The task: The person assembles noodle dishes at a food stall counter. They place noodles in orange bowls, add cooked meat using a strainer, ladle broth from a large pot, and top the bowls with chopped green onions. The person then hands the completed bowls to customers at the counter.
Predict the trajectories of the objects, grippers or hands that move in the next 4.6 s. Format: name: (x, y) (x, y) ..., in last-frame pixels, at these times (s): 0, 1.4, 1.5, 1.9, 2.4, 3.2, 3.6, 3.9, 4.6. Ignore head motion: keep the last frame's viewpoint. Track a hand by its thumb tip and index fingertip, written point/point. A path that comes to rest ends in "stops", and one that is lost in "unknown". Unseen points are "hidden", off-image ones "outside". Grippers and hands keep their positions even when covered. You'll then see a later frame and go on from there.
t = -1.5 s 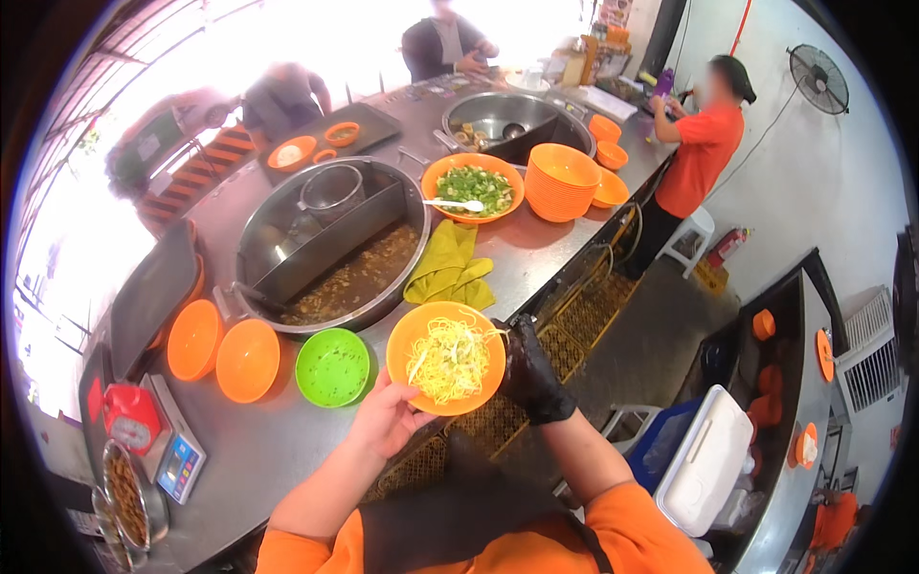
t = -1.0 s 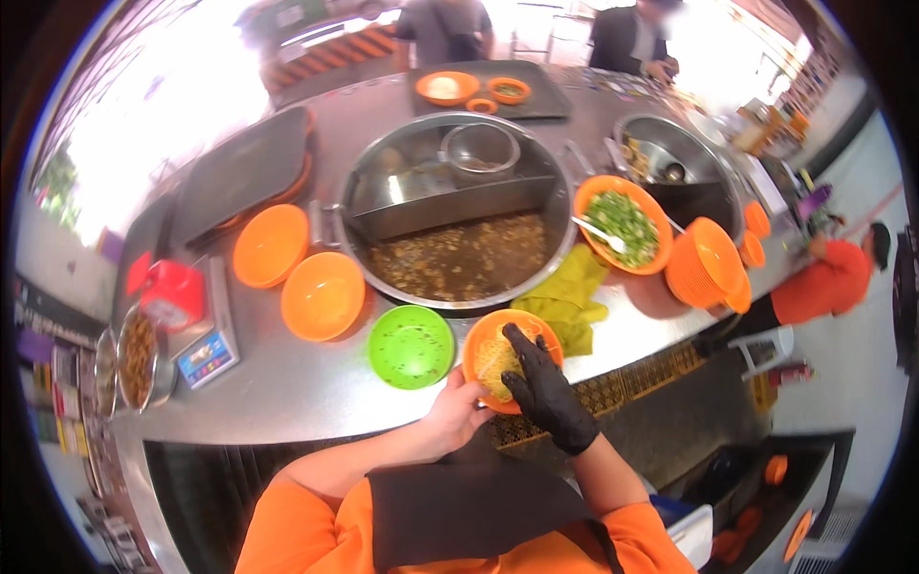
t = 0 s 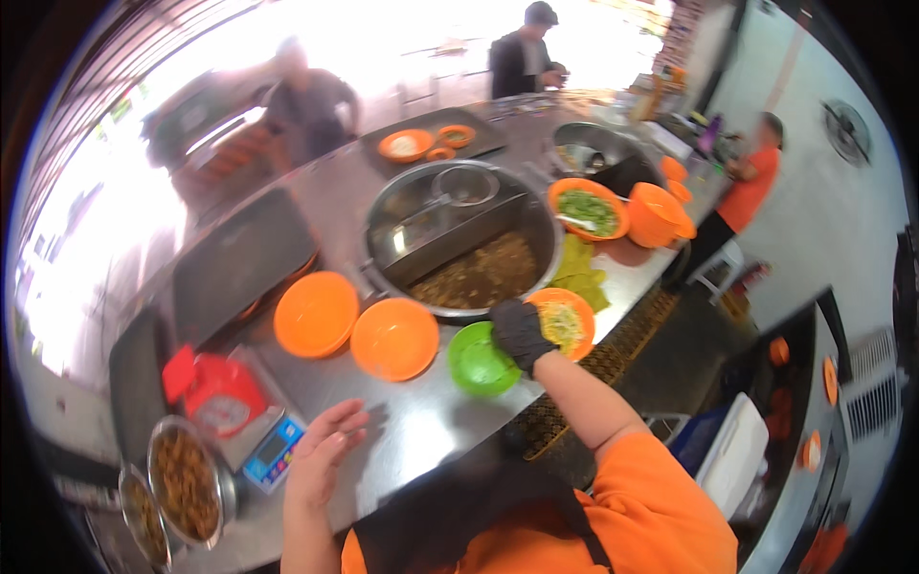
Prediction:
green plastic bowl: (484, 359) (542, 231) (539, 232) (541, 233) (531, 225) (501, 207) (509, 212) (516, 210) (509, 205)
metal tongs: hidden (448, 145) (462, 165) (448, 203) (452, 200) (483, 170) (459, 181) (456, 199) (461, 160)
left hand: (344, 435)/(351, 403) (422, 139)/(422, 135) (442, 155)/(443, 152) (431, 203)/(429, 203) (438, 202)/(428, 198) (449, 164)/(447, 159) (435, 170)/(431, 168) (439, 194)/(437, 196) (434, 154)/(430, 152)
right hand: (496, 322)/(498, 320) (564, 226)/(547, 229) (560, 224)/(545, 230) (560, 228)/(548, 232) (550, 218)/(540, 226) (518, 198)/(505, 206) (528, 203)/(516, 208) (535, 202)/(524, 210) (529, 194)/(512, 199)

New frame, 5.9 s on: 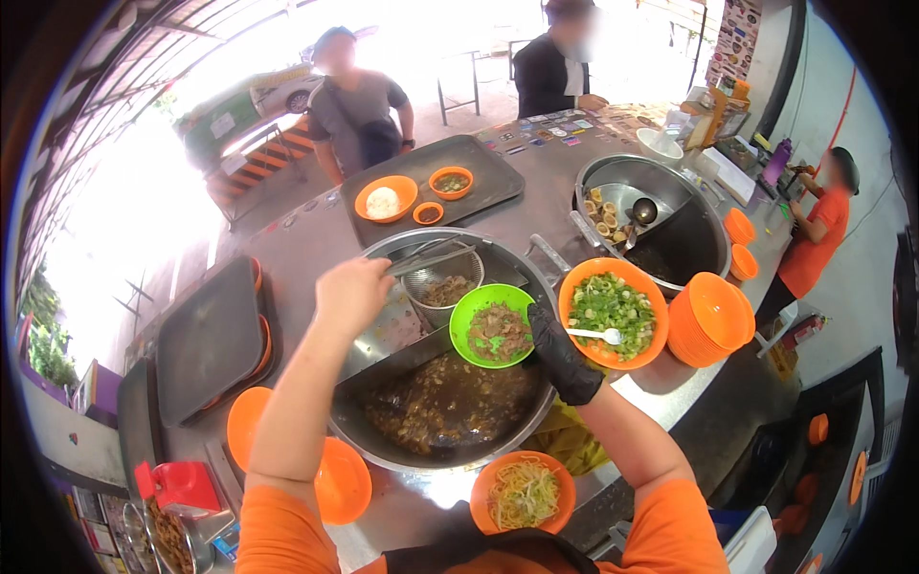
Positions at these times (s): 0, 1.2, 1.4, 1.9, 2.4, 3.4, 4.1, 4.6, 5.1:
green plastic bowl: (494, 326) (156, 444) (149, 443) (155, 444) (152, 449) (537, 484) (519, 480) (394, 532) (309, 534)
metal tongs: (425, 258) outside outside outside outside (128, 533) (131, 535) (130, 541) (137, 509)
left hand: (383, 289)/(379, 275) outside outside outside outside (141, 550)/(141, 534) (143, 549)/(143, 532) (149, 561)/(149, 544) (174, 553)/(166, 527)
right hand: (525, 309)/(509, 314) (148, 433)/(162, 440) (140, 433)/(154, 442) (145, 434)/(161, 443) (137, 438)/(157, 446) (556, 498)/(577, 473) (526, 513)/(547, 475) (415, 548)/(425, 525) (321, 543)/(320, 526)

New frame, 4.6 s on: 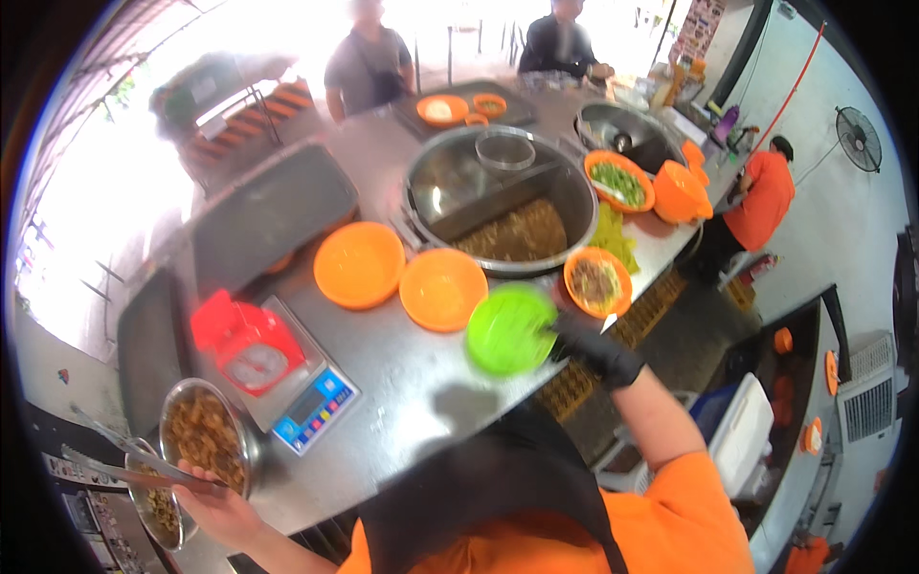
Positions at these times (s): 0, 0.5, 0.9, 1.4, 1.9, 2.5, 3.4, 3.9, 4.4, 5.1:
orange bowl of noodles: (597, 283) (597, 283) (597, 283) (585, 293) (573, 300) (708, 272) (763, 244) (736, 196) (714, 169) (709, 176)
green plastic bowl: (511, 329) (407, 379) (417, 352) stops
metal tongs: (144, 466) (182, 369) (469, 160) (528, 155) (529, 161) hidden hidden hidden hidden hidden
long metal ladle: (620, 143) (620, 143) (620, 143) (620, 143) (620, 143) (620, 143) (620, 143) (619, 142) (607, 147) (636, 200)
empty orange bowl: (704, 208) (704, 208) (704, 208) (704, 208) (704, 208) (704, 208) (703, 183) (681, 187) stops
left hand: (174, 488)/(173, 464) (246, 415)/(232, 384) (467, 180)/(453, 164) (552, 167)/(537, 162) (553, 313)/(549, 296) (703, 232)/(706, 213) (707, 211)/(708, 207) (647, 149)/(640, 141) (626, 134)/(621, 132) (648, 179)/(644, 183)
right hand: (542, 324)/(535, 318) (430, 373)/(417, 367) (549, 319)/(523, 319) (621, 294)/(612, 292) (602, 306)/(598, 297) (725, 296)/(716, 284) (775, 262)/(767, 252) (754, 208)/(743, 200) (736, 177)/(724, 173) (728, 177)/(716, 176)

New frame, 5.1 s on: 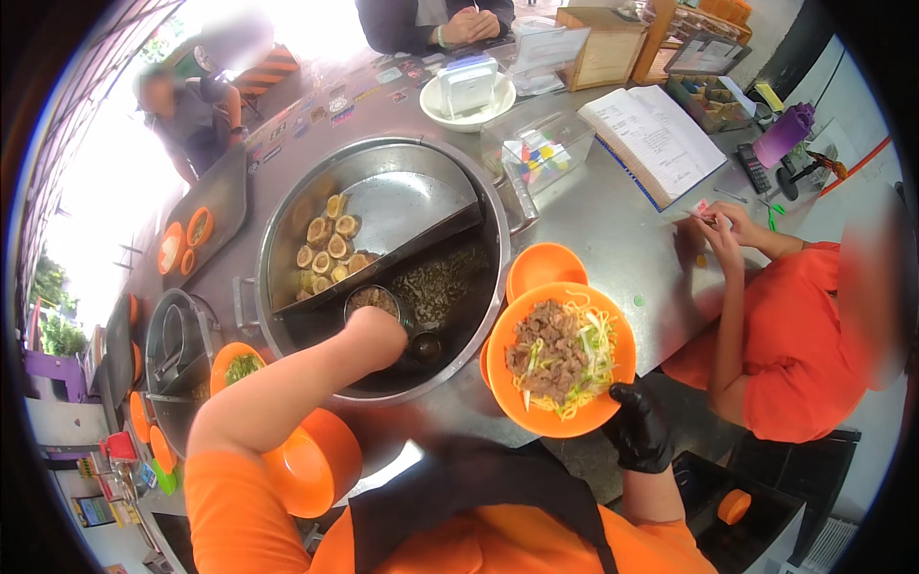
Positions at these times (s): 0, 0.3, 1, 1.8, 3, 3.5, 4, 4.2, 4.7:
orange bowl of noodles: (561, 359) (564, 368) (561, 367) (482, 331) (540, 313) (601, 317) (593, 324) (592, 328) (581, 335)
long metal ladle: (418, 340) (434, 308) (415, 319) (350, 254) (341, 316) (431, 326) (415, 339) (404, 322) (397, 257)
left hand: (382, 346)/(378, 350) (411, 313)/(408, 313) (400, 311)/(399, 309) (124, 237)/(152, 207) (216, 358)/(221, 336) (412, 322)/(410, 324) (412, 307)/(409, 305) (399, 300)/(398, 298) (269, 211)/(259, 208)
right hand: (616, 388)/(596, 357) (614, 400)/(596, 370) (611, 398)/(596, 363) (542, 349)/(517, 316) (598, 346)/(577, 305) (647, 358)/(631, 327) (640, 366)/(628, 334) (641, 369)/(627, 338) (638, 367)/(616, 330)

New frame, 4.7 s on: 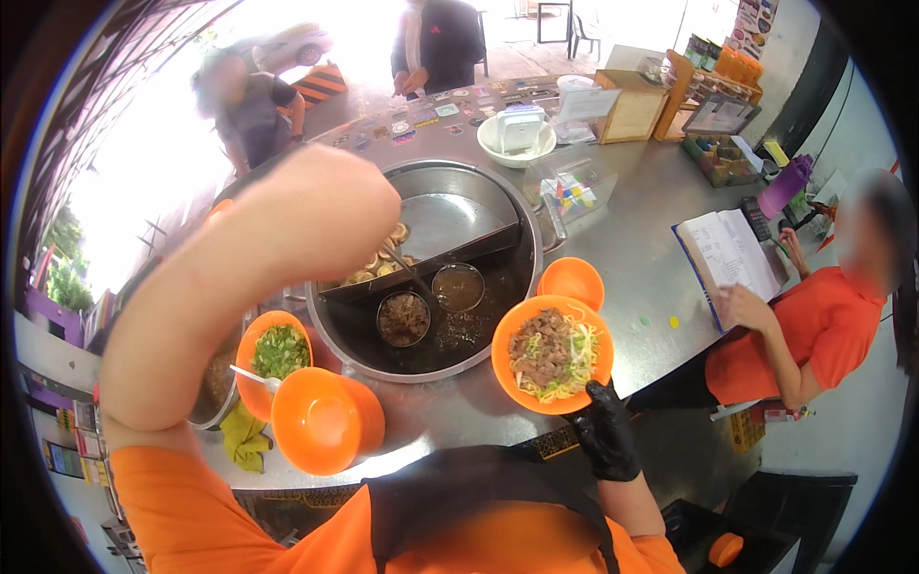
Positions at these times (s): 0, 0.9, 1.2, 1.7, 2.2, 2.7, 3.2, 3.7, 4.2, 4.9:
orange bowl of noodles: (553, 354) (531, 348) (533, 350) (545, 357) (543, 358) (532, 356) (474, 327) (467, 307) (477, 310) (470, 321)
long metal ladle: (424, 276) (520, 419) (434, 335) (441, 343) (428, 341) (396, 270) (375, 335) (347, 311) (341, 256) (377, 276)
left hand: (346, 244)/(340, 240) (336, 508)/(386, 467) (254, 379)/(271, 341) (421, 327)/(419, 328) (418, 319)/(418, 317) (314, 219)/(312, 207) (277, 359)/(295, 321) (258, 412)/(256, 388) (297, 301)/(293, 283) (325, 303)/(327, 291)
right hand: (591, 387)/(585, 356) (581, 371)/(564, 335) (579, 376)/(566, 339) (578, 387)/(578, 353) (573, 390)/(574, 357) (571, 380)/(564, 349) (519, 343)/(507, 317) (515, 328)/(502, 301) (524, 331)/(512, 312) (516, 346)/(503, 327)

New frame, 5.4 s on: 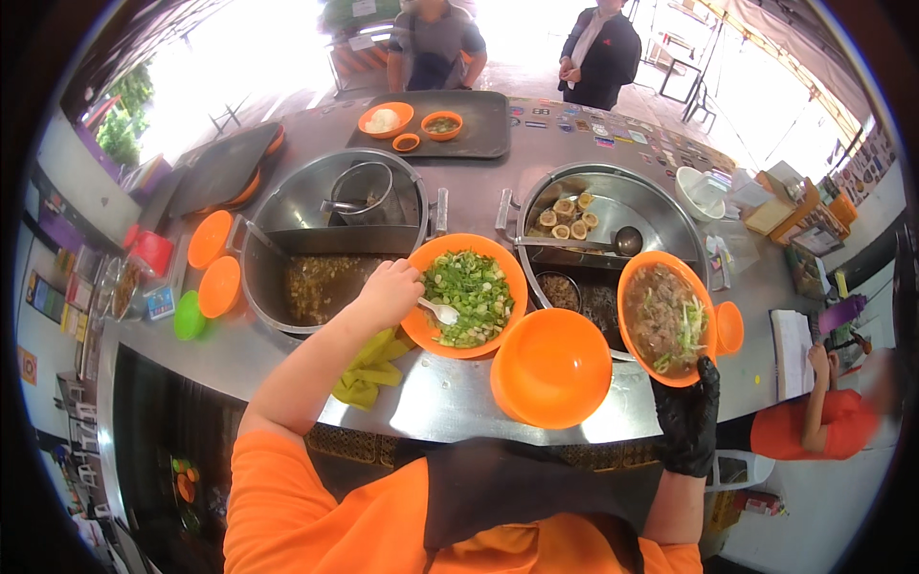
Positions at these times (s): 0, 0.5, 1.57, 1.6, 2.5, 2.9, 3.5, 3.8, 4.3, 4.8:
orange bowl of noodles: (666, 319) (642, 317) (603, 322) (602, 322) (598, 319) (589, 316) (585, 316) (573, 300) (455, 275) (372, 263)
white plastic spoon: (435, 309) (431, 297) (551, 255) (570, 258) (452, 304) (467, 266) (454, 301) (439, 308) (439, 308) hidden
left hand: (408, 297)/(410, 293) (413, 308)/(417, 305) (490, 279)/(502, 262) (507, 280)/(522, 261) (437, 306)/(437, 302) (447, 278)/(453, 264) (442, 307)/(441, 291) (314, 318)/(307, 303) (178, 371)/(175, 370) (142, 374)/(145, 373)
right hand: (706, 360)/(687, 334) (687, 360)/(668, 332) (654, 357)/(635, 336) (653, 358)/(634, 337) (645, 348)/(629, 323) (640, 346)/(622, 330) (640, 353)/(625, 330) (625, 336)/(611, 321) (496, 324)/(492, 305) (391, 303)/(414, 282)

